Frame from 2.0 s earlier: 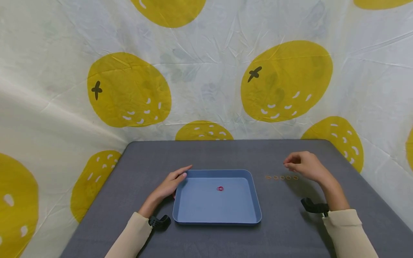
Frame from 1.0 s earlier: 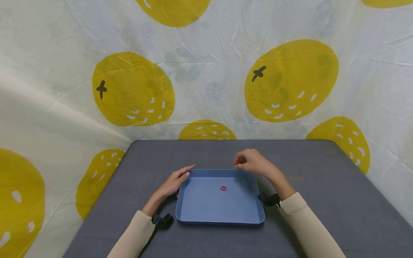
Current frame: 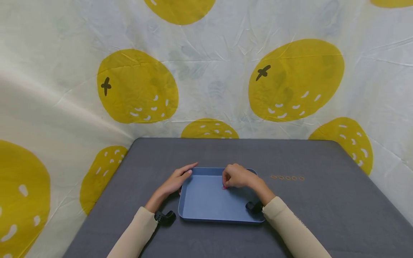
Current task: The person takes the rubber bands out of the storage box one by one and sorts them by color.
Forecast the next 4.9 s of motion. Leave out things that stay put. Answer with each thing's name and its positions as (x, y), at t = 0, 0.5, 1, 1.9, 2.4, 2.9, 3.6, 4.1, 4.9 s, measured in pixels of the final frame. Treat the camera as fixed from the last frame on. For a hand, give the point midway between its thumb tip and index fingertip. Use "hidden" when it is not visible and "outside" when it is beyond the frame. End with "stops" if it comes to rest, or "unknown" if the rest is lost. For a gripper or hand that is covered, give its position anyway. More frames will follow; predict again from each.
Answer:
red rubber band: hidden hidden (225, 186) (253, 173) (274, 176) (278, 178) (275, 182) stops
right hand: (229, 186) (229, 185) (230, 185) (257, 175) (280, 177) (285, 179) (283, 182) (283, 181) (283, 179)

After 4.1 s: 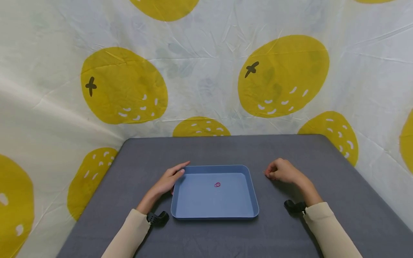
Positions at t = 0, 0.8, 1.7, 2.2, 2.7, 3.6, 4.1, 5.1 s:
right hand: (273, 176) (274, 174) (269, 170) (245, 167) (222, 175) (220, 186) stops

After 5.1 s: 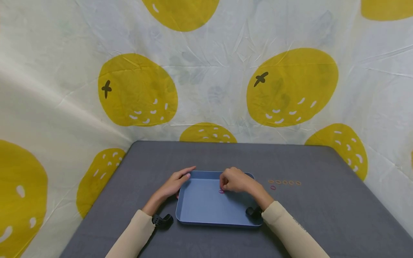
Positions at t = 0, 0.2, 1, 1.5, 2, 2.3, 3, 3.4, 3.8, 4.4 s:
red rubber band: hidden hidden hidden (222, 189) (224, 187) (225, 184) (231, 179) (239, 175) (250, 174) (264, 175)
right hand: (226, 190) (227, 190) (228, 189) (228, 189) (229, 187) (230, 185) (237, 180) (244, 177) (255, 175) (270, 176)

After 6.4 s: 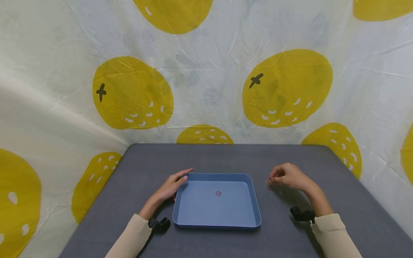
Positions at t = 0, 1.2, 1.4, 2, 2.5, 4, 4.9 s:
red rubber band: (270, 181) (276, 188) stops
right hand: (277, 181) (283, 188) (283, 189) (286, 186) (284, 179) (255, 174) (226, 175)

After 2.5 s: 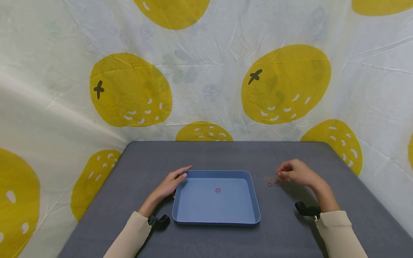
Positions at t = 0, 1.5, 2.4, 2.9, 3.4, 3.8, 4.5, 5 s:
right hand: (283, 175) (254, 171) (225, 172) (221, 178) (222, 184) (223, 185) stops

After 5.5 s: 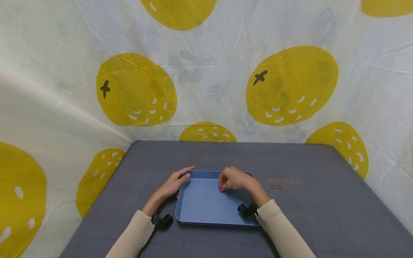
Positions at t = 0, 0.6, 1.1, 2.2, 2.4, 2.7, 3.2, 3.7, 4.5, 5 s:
red rubber band: (221, 190) (221, 188) (221, 184) (222, 177) (222, 175) (224, 173) (224, 171) (229, 169) (254, 172) (278, 177)
right hand: (225, 191) (226, 186) (226, 183) (227, 177) (227, 176) (228, 175) (229, 173) (233, 169) (260, 173) (283, 178)

